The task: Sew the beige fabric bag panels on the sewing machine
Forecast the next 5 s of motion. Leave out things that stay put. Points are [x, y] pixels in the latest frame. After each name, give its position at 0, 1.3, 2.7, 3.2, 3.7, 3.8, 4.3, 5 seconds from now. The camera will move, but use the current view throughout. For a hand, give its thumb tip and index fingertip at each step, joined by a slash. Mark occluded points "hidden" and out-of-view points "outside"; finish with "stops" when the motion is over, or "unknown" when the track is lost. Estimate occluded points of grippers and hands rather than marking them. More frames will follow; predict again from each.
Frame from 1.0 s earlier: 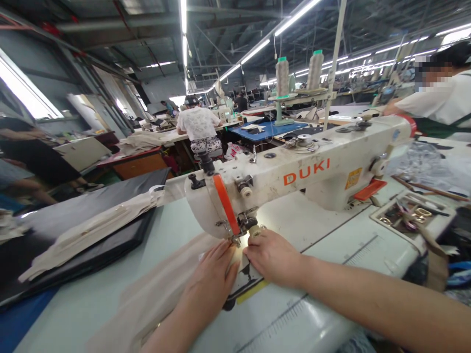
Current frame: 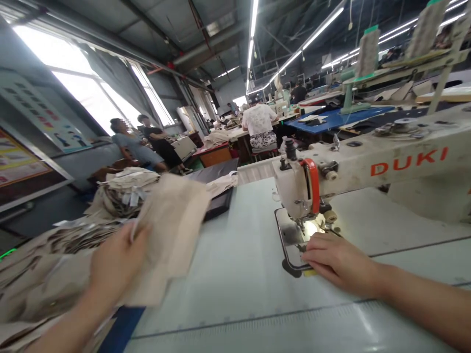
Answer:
beige fabric bag panel with zipper: [168, 235] [205, 190] stops
beige fabric bag panel with zipper: hidden hidden hidden outside [228, 290] [229, 293] [234, 284] [249, 285]
left hand: [152, 228]/[158, 222] [97, 273]/[97, 282] unknown
right hand: [310, 259]/[307, 269] [310, 260]/[307, 268] [309, 260]/[306, 268] [309, 261]/[305, 267] [310, 257]/[306, 266] [309, 257]/[306, 265] [307, 281]/[302, 284] [308, 276]/[300, 279]

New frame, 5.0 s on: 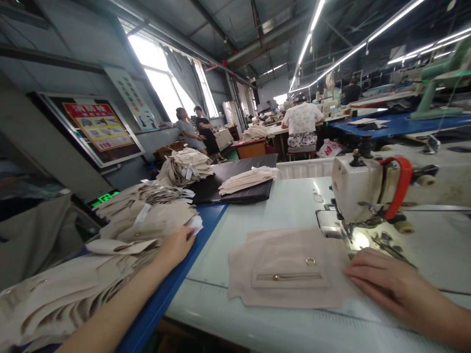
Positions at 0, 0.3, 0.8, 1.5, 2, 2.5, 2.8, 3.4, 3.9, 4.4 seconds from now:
beige fabric bag panel with zipper: [287, 268] [288, 268] [288, 267] [288, 266] [282, 255] [282, 250] [278, 249] [278, 244] [279, 241] [280, 239]
small white fabric label: [197, 225] [196, 224] [190, 231] [259, 233] [324, 236] [345, 230] [341, 236] [335, 230] [332, 230] [328, 230]

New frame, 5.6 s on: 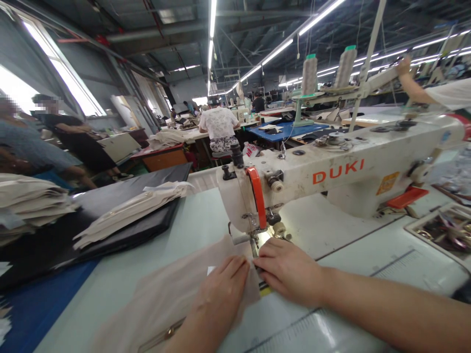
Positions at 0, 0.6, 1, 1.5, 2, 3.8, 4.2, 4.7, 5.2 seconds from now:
beige fabric bag panel with zipper: [177, 302] [182, 309] [185, 294] [190, 284] [190, 281] [17, 268] [129, 211] stops
small white fabric label: [224, 268] [226, 274] [229, 260] [230, 254] [230, 254] outside hidden hidden hidden
left hand: [237, 273]/[251, 268] [250, 287]/[257, 267] [253, 273]/[258, 256] [253, 265]/[259, 252] [254, 264]/[259, 252] outside/[11, 272] [144, 211]/[135, 205] outside unknown
right hand: [260, 276]/[260, 274] [260, 269]/[263, 271] [263, 261]/[265, 262] [262, 255]/[264, 257] [264, 256]/[266, 259] [263, 292]/[248, 300] [263, 288]/[254, 295] [263, 293]/[254, 300] [262, 288]/[255, 295]

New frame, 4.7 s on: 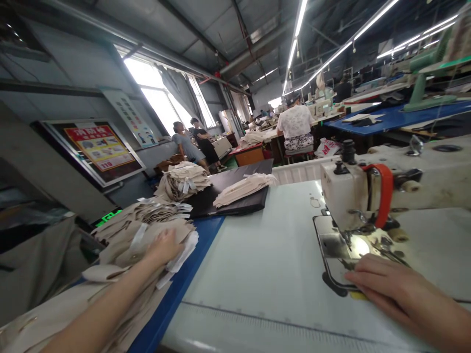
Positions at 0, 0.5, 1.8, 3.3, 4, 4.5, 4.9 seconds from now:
beige fabric bag panel with zipper: hidden [126, 228] [278, 280] [282, 281] [276, 272] [274, 269] [276, 268]
small white fabric label: hidden hidden hidden hidden [325, 258] [328, 259] [317, 252]
left hand: [185, 240]/[182, 232] [107, 210]/[113, 214] [332, 297]/[327, 264] unknown
right hand: [360, 287]/[346, 289] [360, 282]/[347, 285] [355, 308]/[339, 308] [355, 302]/[335, 297] [353, 296]/[341, 293] [353, 300]/[348, 297] [353, 302]/[347, 297]

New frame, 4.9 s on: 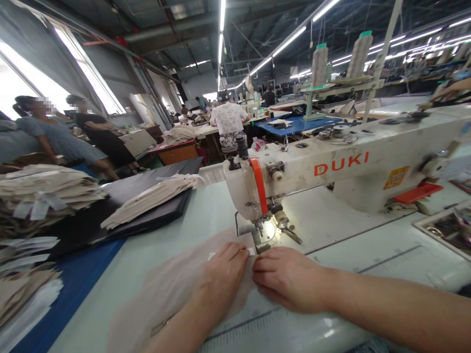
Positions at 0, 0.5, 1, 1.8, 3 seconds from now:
beige fabric bag panel with zipper: [184, 292] [185, 285] [187, 281] [185, 287] [198, 258]
small white fabric label: [233, 254] [231, 258] [228, 256] [226, 258] [236, 239]
left hand: [239, 257]/[250, 261] [240, 258]/[252, 261] [237, 258]/[253, 258] [242, 269]/[255, 257] [256, 252]/[262, 239]
right hand: [260, 291]/[257, 287] [258, 293]/[258, 288] [259, 294]/[261, 289] [259, 264]/[259, 260] [265, 242]/[269, 247]

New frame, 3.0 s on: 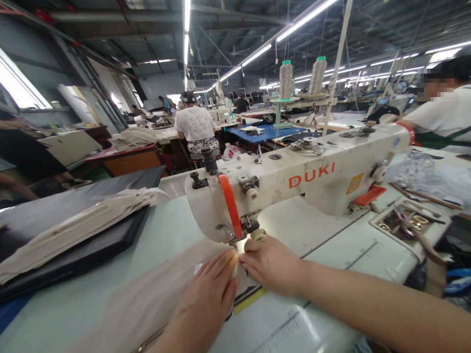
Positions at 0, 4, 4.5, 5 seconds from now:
beige fabric bag panel with zipper: [155, 306] [79, 229] stops
right hand: [243, 265]/[248, 269] [246, 295]/[236, 298] [250, 293]/[241, 294] [244, 316]/[223, 325]

